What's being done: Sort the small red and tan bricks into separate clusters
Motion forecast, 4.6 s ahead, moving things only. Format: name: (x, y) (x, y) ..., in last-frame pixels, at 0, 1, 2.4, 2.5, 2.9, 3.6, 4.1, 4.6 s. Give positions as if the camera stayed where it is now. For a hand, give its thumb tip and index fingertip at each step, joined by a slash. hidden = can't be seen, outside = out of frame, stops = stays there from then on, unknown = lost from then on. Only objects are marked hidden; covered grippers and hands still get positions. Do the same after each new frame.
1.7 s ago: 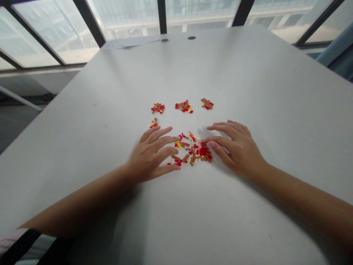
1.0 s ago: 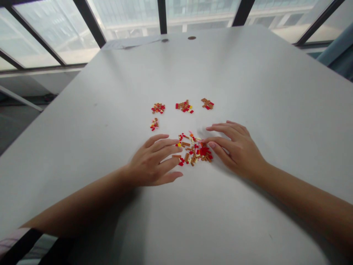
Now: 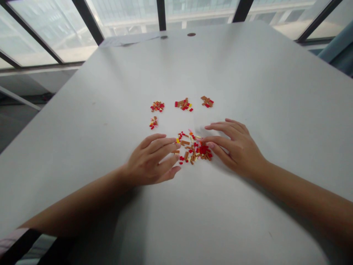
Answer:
left hand: (180, 165)/(179, 159) (181, 166)/(182, 146) (183, 172)/(175, 135) (183, 172)/(176, 135) (183, 172)/(177, 136) (182, 171)/(178, 137) (182, 171)/(177, 136) (182, 172)/(176, 135)
right hand: (210, 143)/(202, 141) (204, 152)/(197, 143) (210, 142)/(203, 139) stops

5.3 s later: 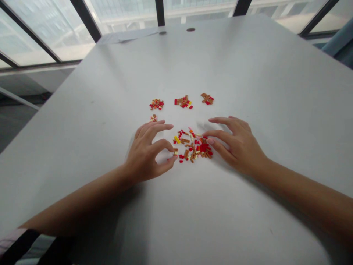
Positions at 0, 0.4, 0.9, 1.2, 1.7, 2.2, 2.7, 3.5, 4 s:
small red and tan brick: (175, 155) (174, 155) (174, 152) (174, 151) (149, 117) (143, 127) (148, 123) stops
left hand: (174, 154)/(172, 150) (171, 154)/(173, 153) (170, 150)/(171, 152) (171, 148)/(171, 149) (145, 119)/(148, 118) (138, 119)/(142, 128) (144, 121)/(145, 123) (174, 167)/(182, 150) (176, 180)/(187, 154)

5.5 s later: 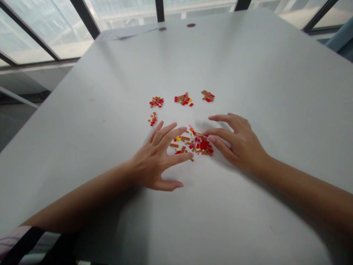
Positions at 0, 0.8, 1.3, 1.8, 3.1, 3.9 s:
right hand: (211, 138)/(203, 134) (217, 147)/(210, 149) (216, 144)/(210, 148) (215, 148)/(205, 148) (214, 141)/(203, 137) (212, 146)/(198, 139)

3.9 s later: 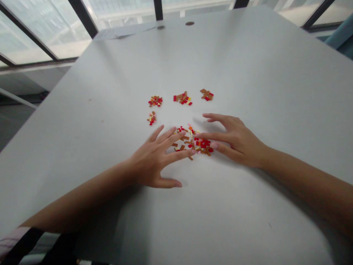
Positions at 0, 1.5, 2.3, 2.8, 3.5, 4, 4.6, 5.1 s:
left hand: (181, 184)/(193, 153) (180, 177)/(190, 151) (180, 178)/(189, 151) (182, 178)/(184, 138) (181, 174)/(184, 134) (175, 155)/(182, 153) (174, 147)/(175, 149) (177, 155)/(177, 149)
right hand: (211, 144)/(197, 136) (209, 152)/(195, 142) (212, 143)/(198, 135) (211, 141)/(198, 133) (214, 133)/(203, 129) (213, 134)/(203, 130) (213, 135)/(204, 135) (214, 133)/(207, 135)

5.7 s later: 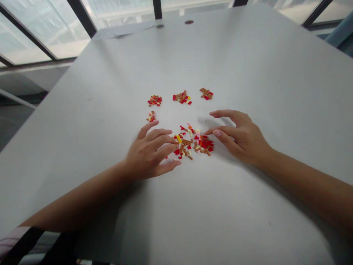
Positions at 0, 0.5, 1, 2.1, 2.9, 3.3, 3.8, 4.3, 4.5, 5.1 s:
tiny pale yellow brick: hidden hidden hidden hidden hidden hidden hidden hidden (188, 149) (182, 130)
pile of mixed red and tan bricks: (193, 143) (193, 143) (193, 143) (182, 160) (183, 152) (187, 154) stops
left hand: (180, 160)/(179, 150) (180, 160)/(179, 151) (177, 155)/(178, 149) (153, 141)/(159, 141) (165, 154)/(164, 154) (167, 150)/(167, 152) (169, 146)/(167, 146) (169, 146)/(169, 141) (169, 146)/(171, 142) (170, 158)/(176, 157)
right hand: (213, 134)/(205, 135) (213, 134)/(205, 136) (212, 137)/(200, 134) (184, 171)/(169, 154) (193, 144)/(183, 143) (190, 145)/(184, 145) (191, 143)/(189, 146) (191, 147)/(191, 148) (191, 145)/(192, 147) (184, 128)/(186, 129)

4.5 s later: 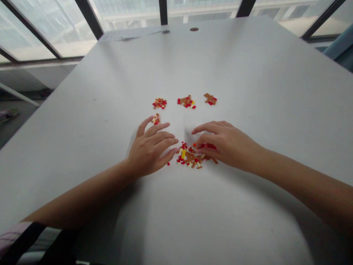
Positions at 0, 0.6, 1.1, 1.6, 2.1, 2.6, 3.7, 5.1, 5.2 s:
tiny pale yellow brick: (195, 151) (189, 134) (179, 117) stops
tiny pale yellow brick: hidden hidden hidden hidden hidden (196, 163) (184, 117) stops
left hand: (176, 148)/(178, 144) (177, 159)/(183, 159) (176, 158)/(180, 157) (180, 158)/(183, 150) (177, 157)/(178, 155) (174, 151)/(174, 153) (175, 157)/(174, 160) (175, 147)/(172, 150) (175, 146)/(172, 150)
right hand: (196, 148)/(197, 149) (191, 132)/(191, 133) (183, 115)/(180, 117) (195, 137)/(192, 140) (202, 146)/(198, 150) (201, 159)/(199, 167) (187, 118)/(184, 119) (192, 161)/(191, 165) (191, 161)/(190, 164)

